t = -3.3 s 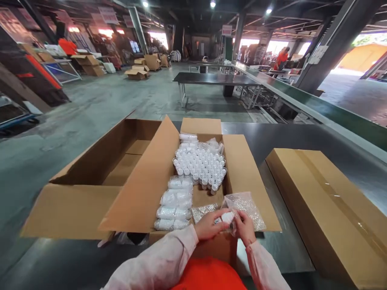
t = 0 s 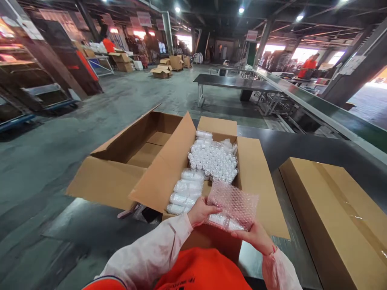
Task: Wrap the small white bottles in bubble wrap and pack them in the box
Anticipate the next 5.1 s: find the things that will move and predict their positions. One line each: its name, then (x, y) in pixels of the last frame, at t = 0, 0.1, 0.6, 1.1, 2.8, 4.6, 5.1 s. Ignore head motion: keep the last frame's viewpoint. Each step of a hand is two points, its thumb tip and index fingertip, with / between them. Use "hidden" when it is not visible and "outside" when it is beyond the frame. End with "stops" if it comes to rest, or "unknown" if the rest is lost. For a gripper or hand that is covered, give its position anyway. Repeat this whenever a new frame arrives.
bubble wrap pouch: (232, 206) (231, 217) (212, 213) (187, 210) hidden (183, 210) (183, 210)
small white bottle: (225, 222) (224, 221) (213, 217) (187, 210) hidden hidden hidden
bubble wrap pouch: (215, 204) (215, 204) (215, 204) (215, 204) (260, 218) (225, 196) (220, 211)
small white bottle: hidden hidden hidden hidden (219, 187) (222, 198) (216, 217)
left hand: (222, 212)/(220, 206) (219, 225)/(221, 214) (208, 222)/(212, 213) (178, 201)/(179, 204) (222, 188)/(220, 184) (224, 200)/(226, 207) (214, 218)/(215, 216)
right hand: (233, 231)/(228, 218) (234, 223)/(230, 219) (221, 217)/(221, 212) (193, 209)/(197, 213) (273, 219)/(283, 218) (217, 214)/(213, 207) (201, 235)/(199, 220)

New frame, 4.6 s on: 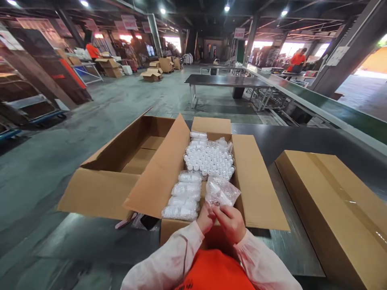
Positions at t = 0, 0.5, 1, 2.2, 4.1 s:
bubble wrap pouch: (221, 194) (218, 210) (225, 217) (221, 209) (214, 210)
small white bottle: (220, 197) (216, 216) (233, 234) (220, 210) (214, 211)
left hand: (222, 198)/(225, 204) (213, 217)/(215, 215) (209, 213)/(206, 210) (217, 216)/(218, 203) (231, 156)/(227, 159)
right hand: (216, 213)/(211, 206) (200, 236)/(197, 221) (237, 230)/(234, 221) (233, 204)/(229, 203) (235, 166)/(232, 166)

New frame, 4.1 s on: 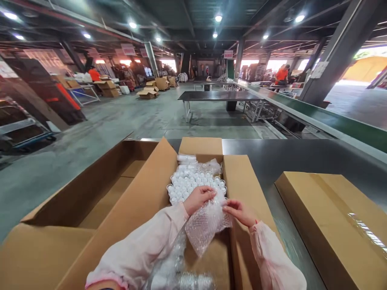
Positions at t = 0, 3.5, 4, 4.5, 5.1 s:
bubble wrap pouch: (206, 222) outside (218, 263) (206, 278) (210, 275)
small white bottle: hidden hidden (209, 284) outside (212, 279)
right hand: (224, 205)/(222, 201) outside/(215, 268) (231, 285)/outside outside outside/(217, 268)

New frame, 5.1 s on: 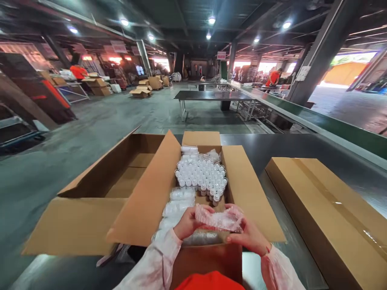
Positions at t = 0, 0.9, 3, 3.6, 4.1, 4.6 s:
bubble wrap pouch: (219, 218) (194, 195) (180, 194) stops
small white bottle: (220, 221) (194, 196) (180, 195) stops
bunch of bubble wrap pouches: (210, 156) (210, 156) (218, 216) (218, 218) (216, 211) (227, 215)
bubble wrap pouch: hidden hidden hidden (230, 220) (252, 212) (234, 216)
left hand: (209, 223)/(211, 218) (189, 201)/(190, 192) (209, 237)/(211, 208) (222, 199)/(219, 205) (208, 198)/(207, 197) (216, 199)/(213, 198)
right hand: (225, 233)/(223, 215) (199, 200)/(199, 193) (229, 213)/(229, 213) (253, 198)/(249, 193) (263, 218)/(261, 213) (241, 226)/(239, 228)

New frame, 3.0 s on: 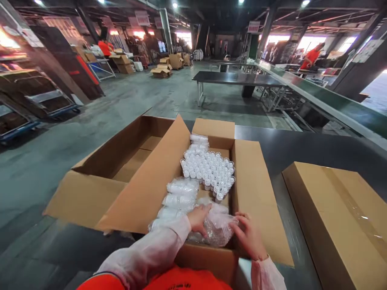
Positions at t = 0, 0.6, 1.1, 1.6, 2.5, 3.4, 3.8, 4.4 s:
bunch of bubble wrap pouches: (218, 223) (215, 233) (216, 216) (227, 224) stops
bubble wrap pouch: hidden (231, 230) (258, 224) (236, 224) (221, 218) (211, 211) (210, 215) (211, 248)
small white bottle: hidden hidden hidden (214, 193) (203, 229) (210, 215) (207, 222) (223, 254)
left hand: (206, 238)/(213, 206) (225, 204)/(221, 209) (211, 196)/(211, 193) (219, 198)/(217, 196) (202, 235)/(207, 229) (215, 224)/(214, 218) (212, 220)/(210, 216) (200, 236)/(209, 218)
right hand: (231, 221)/(231, 219) (263, 214)/(259, 204) (271, 236)/(270, 229) (242, 239)/(240, 237) (213, 246)/(205, 238) (206, 248)/(198, 237) (195, 251)/(189, 243) (225, 258)/(222, 242)

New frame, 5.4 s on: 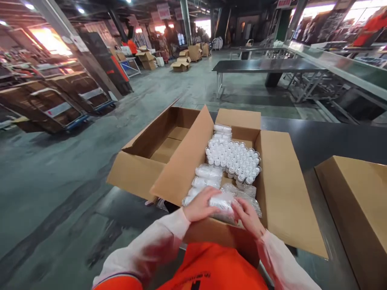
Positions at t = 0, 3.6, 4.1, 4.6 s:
bubble wrap pouch: hidden (240, 207) (244, 210) (246, 220)
left hand: (220, 209)/(221, 192) (249, 221)/(251, 218) (205, 181)/(201, 158) (232, 225)/(235, 220)
right hand: (231, 200)/(225, 200) (241, 231)/(237, 211) (252, 217)/(249, 215) (253, 216)/(246, 214)

